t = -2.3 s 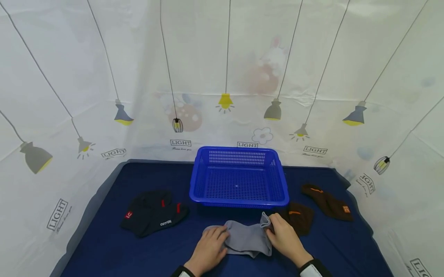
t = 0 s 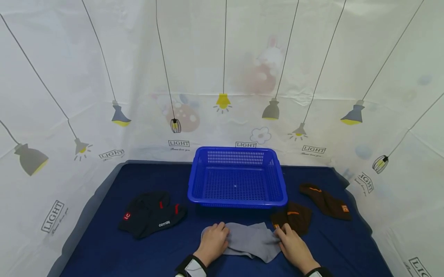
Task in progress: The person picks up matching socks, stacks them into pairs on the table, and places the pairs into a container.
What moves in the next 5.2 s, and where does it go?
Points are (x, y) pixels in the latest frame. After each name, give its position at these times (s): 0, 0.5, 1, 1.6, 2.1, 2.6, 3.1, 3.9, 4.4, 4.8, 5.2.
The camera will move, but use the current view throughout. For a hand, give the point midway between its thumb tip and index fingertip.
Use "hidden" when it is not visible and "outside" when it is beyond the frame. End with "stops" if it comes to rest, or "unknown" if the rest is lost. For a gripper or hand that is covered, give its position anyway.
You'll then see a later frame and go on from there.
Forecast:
pair of gray socks: (243, 239) (243, 239) (239, 239) (236, 240) stops
left hand: (226, 232) (225, 231) (214, 234) (209, 235) (209, 235) (207, 231) stops
right hand: (275, 235) (277, 230) (266, 227) (260, 225) (260, 226) (262, 221) (261, 225) (260, 220) (263, 221) (266, 224) (267, 228)

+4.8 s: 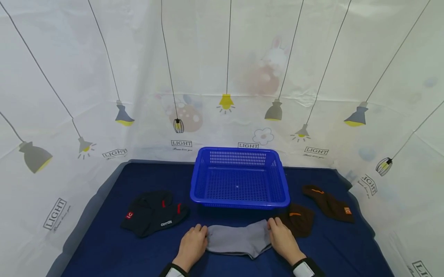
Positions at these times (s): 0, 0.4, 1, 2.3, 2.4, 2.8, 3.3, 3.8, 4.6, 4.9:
pair of gray socks: (237, 239) (237, 239) (237, 239) (238, 240) (237, 240) (238, 240) (238, 241) (239, 236) (241, 227) (241, 222)
left hand: (207, 233) (207, 233) (208, 233) (212, 234) (212, 234) (213, 235) (212, 235) (211, 231) (212, 221) (211, 215)
right hand: (268, 225) (269, 230) (269, 229) (262, 233) (262, 233) (262, 233) (262, 232) (265, 227) (269, 218) (270, 214)

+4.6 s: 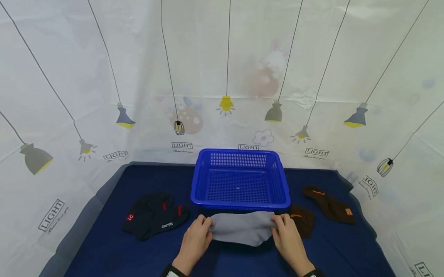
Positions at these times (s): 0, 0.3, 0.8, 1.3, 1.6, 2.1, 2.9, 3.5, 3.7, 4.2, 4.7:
pair of gray socks: (241, 229) (242, 224) (240, 210) (240, 200) (240, 193) (240, 183) (239, 183) (239, 183) (239, 184) stops
left hand: (212, 223) (212, 217) (211, 205) (212, 194) (213, 187) (213, 178) (218, 174) (222, 172) stops
right hand: (270, 219) (271, 215) (269, 202) (268, 192) (268, 185) (265, 176) (259, 175) (257, 174) stops

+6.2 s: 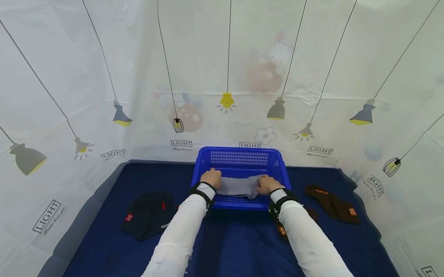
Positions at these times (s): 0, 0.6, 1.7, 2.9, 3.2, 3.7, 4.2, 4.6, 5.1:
left hand: (220, 177) (222, 175) (216, 211) (189, 217) (179, 211) (179, 209) (177, 212) stops

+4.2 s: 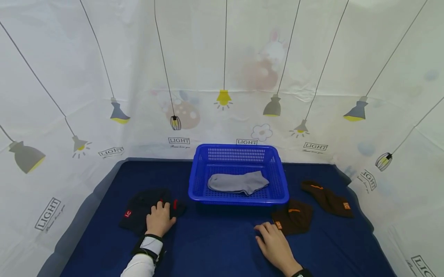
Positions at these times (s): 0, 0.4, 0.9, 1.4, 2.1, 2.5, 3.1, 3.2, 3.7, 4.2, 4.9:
navy sock with red logo: (151, 218) (151, 217) (154, 220) (171, 226) (193, 229) (205, 229) (222, 229) (224, 229) (227, 231) (227, 232) (229, 235)
left hand: (175, 208) (171, 208) (173, 211) (189, 218) (210, 221) (222, 221) (239, 221) (240, 221) (245, 225) (242, 225) (220, 227)

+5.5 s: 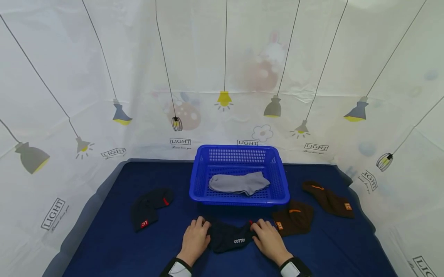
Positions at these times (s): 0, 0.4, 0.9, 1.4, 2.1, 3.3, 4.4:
left hand: (210, 227) (207, 228) (209, 230) (209, 231) (209, 235) (205, 235) (199, 233)
right hand: (252, 230) (255, 232) (260, 235) (254, 229) (225, 224) (207, 228) (209, 223)

